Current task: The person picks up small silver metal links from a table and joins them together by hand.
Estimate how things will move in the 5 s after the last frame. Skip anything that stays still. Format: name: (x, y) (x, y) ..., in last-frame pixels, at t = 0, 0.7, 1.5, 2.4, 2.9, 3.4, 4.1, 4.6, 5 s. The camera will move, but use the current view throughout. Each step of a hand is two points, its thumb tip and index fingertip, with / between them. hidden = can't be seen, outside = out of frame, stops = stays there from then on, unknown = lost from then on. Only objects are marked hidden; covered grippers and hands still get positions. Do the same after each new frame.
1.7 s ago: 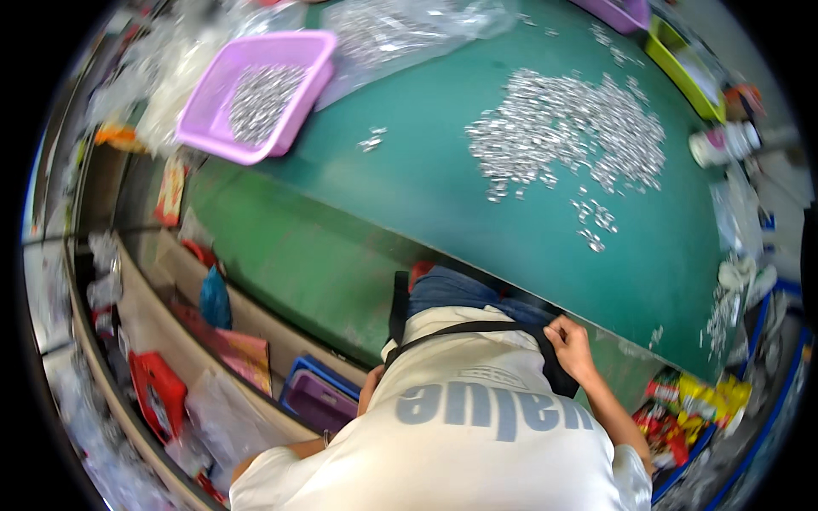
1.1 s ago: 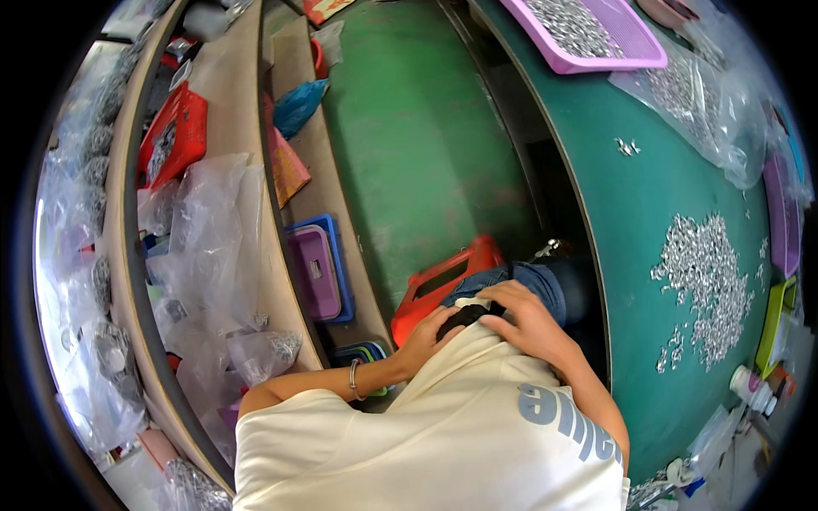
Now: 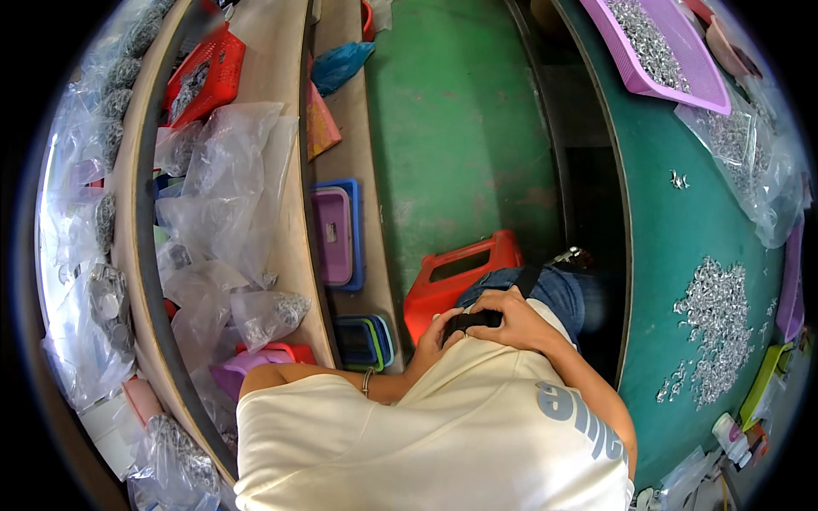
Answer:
left hand: (464, 333)/(462, 310) (464, 332)/(463, 306) (462, 334)/(461, 305) (465, 337)/(462, 304) (457, 327)/(458, 304) (463, 327)/(451, 287) (460, 302)/(458, 298) (457, 292)/(457, 295) (460, 289)/(458, 294)
right hand: (473, 334)/(476, 317) (473, 336)/(474, 316) (468, 339)/(478, 321) (472, 339)/(479, 320) (486, 324)/(493, 309) (519, 271)/(497, 294) (491, 294)/(498, 296) (558, 385)/(562, 378) (564, 384)/(565, 389)

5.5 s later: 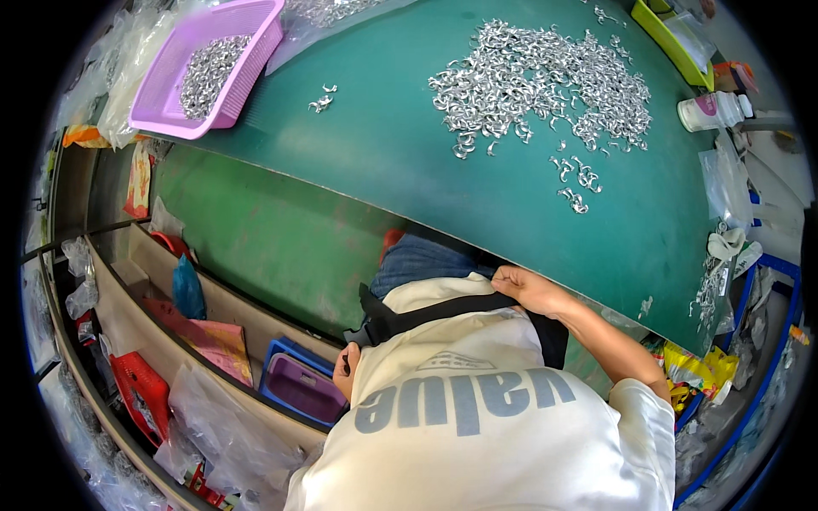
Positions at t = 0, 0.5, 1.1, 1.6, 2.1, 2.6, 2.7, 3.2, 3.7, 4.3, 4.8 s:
left hand: (349, 342)/(358, 345) (346, 340)/(360, 351) (361, 338)/(369, 341) (371, 339)/(366, 336) (365, 359)/(350, 339) (387, 361)/(351, 335) (389, 360)/(354, 332) (395, 360)/(351, 328) (402, 355)/(333, 333) (400, 351)/(327, 336) (396, 351)/(325, 335)
right hand: (492, 282)/(495, 294) (458, 311)/(473, 311) (416, 293)/(416, 307) (382, 311)/(379, 307) (380, 312)/(389, 316) (381, 327)/(386, 327) (379, 328)/(386, 328) (379, 328)/(387, 328) (376, 328)/(390, 326) (369, 335)/(385, 332) (366, 340)/(384, 335)

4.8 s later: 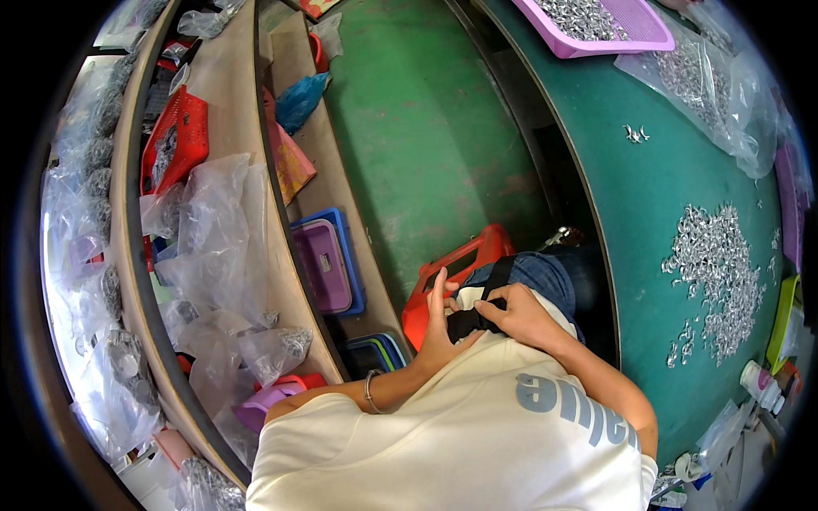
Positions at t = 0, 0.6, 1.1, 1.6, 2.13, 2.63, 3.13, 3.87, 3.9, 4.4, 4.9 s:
left hand: (479, 333)/(443, 267) (454, 320)/(450, 302) (431, 291)/(429, 275) (446, 287)/(441, 266) (439, 285)/(440, 275) (431, 282)/(434, 267) (450, 280)/(453, 268) (451, 272)/(461, 254) (456, 267)/(467, 248) (554, 365)/(562, 353) (551, 355)/(566, 358)
right hand: (479, 307)/(488, 314) (476, 288)/(482, 304) (488, 281)/(490, 302) (485, 296)/(490, 307) (484, 299)/(492, 311) (481, 299)/(493, 311) (486, 295)/(496, 311) (566, 364)/(562, 377) (566, 368)/(562, 379) (567, 380)/(566, 368) (559, 393)/(563, 390)

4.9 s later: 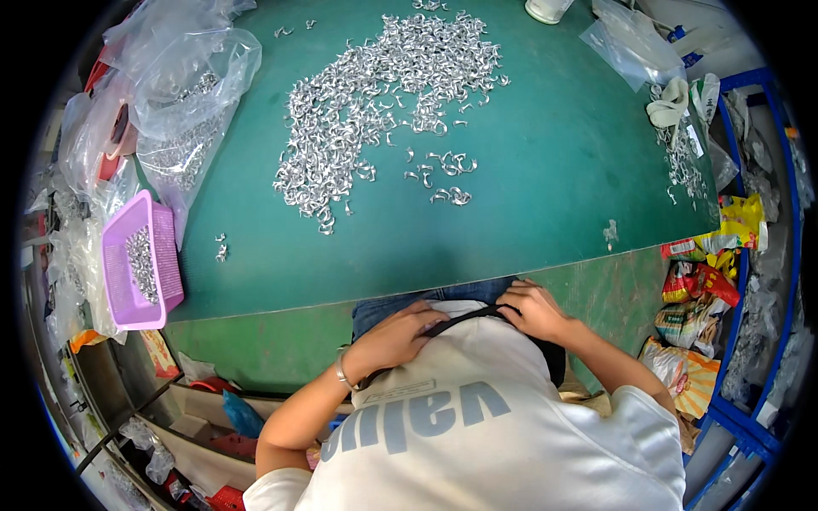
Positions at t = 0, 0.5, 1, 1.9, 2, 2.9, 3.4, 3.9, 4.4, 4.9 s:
small silver metal link: hidden hidden hidden hidden (433, 188) (376, 246) (253, 251) (220, 237) stops
small silver metal link: hidden hidden hidden hidden hidden hidden (448, 196) (441, 208) (442, 249) (441, 253)
left hand: (432, 342)/(445, 320) (388, 353)/(404, 329) (383, 358)/(387, 332) (414, 276)/(418, 255) (409, 265)/(410, 239) (373, 250)/(373, 245) (256, 258)/(252, 258) (370, 249)/(363, 218) (432, 270)/(436, 246) (428, 259)/(427, 244)
right hand: (502, 312)/(501, 306) (514, 323)/(511, 315) (519, 318)/(513, 314) (447, 182)/(431, 172) (449, 191)/(438, 180) (471, 221)/(470, 203) (458, 195)/(458, 184) (449, 210)/(437, 199) (446, 249)/(438, 240) (449, 259)/(440, 244)

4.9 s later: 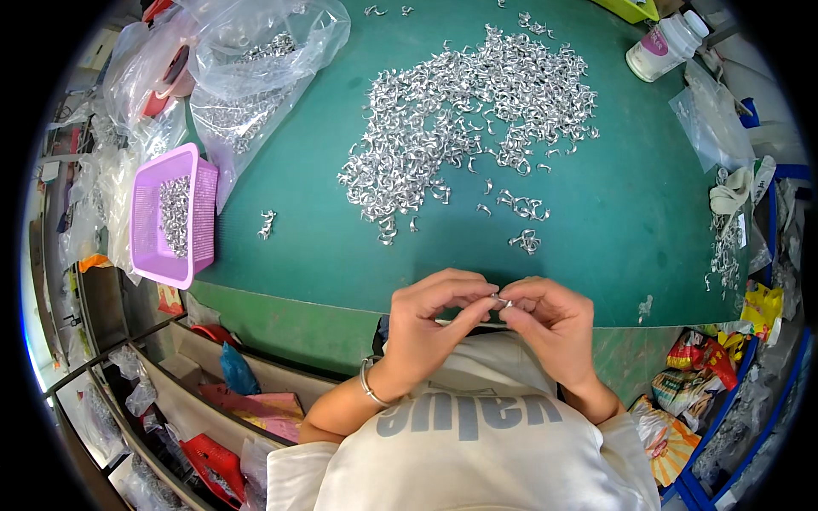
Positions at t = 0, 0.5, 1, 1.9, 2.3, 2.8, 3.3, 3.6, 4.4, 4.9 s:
small silver metal link: (501, 301) (504, 305) (501, 305) (476, 294) (466, 289) (466, 290) (466, 290) (461, 292) (462, 294) hidden
small silver metal link: hidden hidden hidden hidden hidden (517, 239) (500, 292) (505, 292) (504, 306) hidden
left hand: (487, 303)/(491, 289) (490, 311)/(494, 298) (486, 304)/(486, 305) (496, 291)/(501, 265) (492, 291)/(497, 285) (475, 274)/(481, 259) (496, 299)/(504, 289) (495, 300)/(497, 290) (491, 303)/(492, 302) (478, 287)/(492, 283)
right hand: (507, 309)/(503, 293) (514, 306)/(505, 296) (511, 305)/(502, 293) (517, 281)/(522, 271) (509, 298)/(517, 289) (519, 253)/(524, 239) (510, 292)/(500, 298) (501, 305)/(507, 287) (512, 302)/(514, 288) (540, 254)/(549, 244)

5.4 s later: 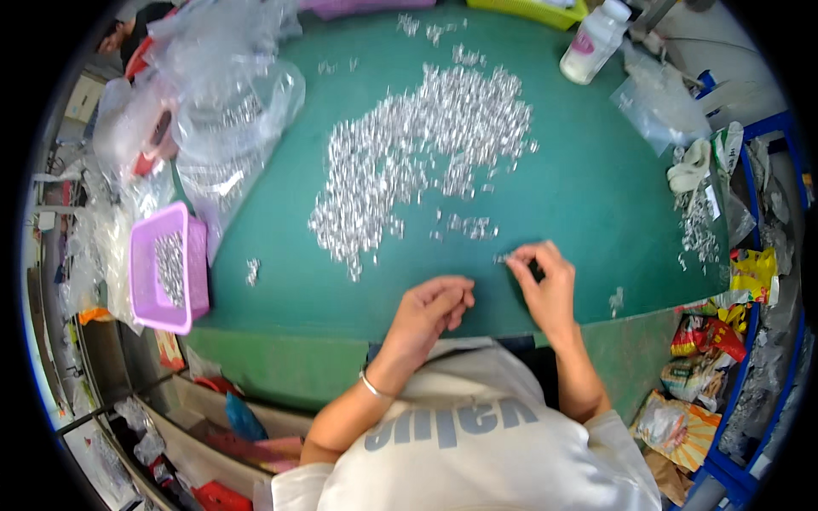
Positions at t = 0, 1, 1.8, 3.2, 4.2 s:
small silver metal link: (502, 259) hidden (524, 284) (484, 300) hidden
small silver metal link: hidden hidden (498, 259) (498, 259) (486, 290)
left hand: (460, 289)/(471, 285) (489, 272)/(492, 261) (509, 281)/(518, 286) (472, 297)/(481, 302) (483, 297)/(483, 287)
right hand: (513, 260)/(521, 258) (524, 254)/(528, 247) (534, 281)/(537, 275) (507, 284)/(508, 271) (493, 291)/(496, 271)

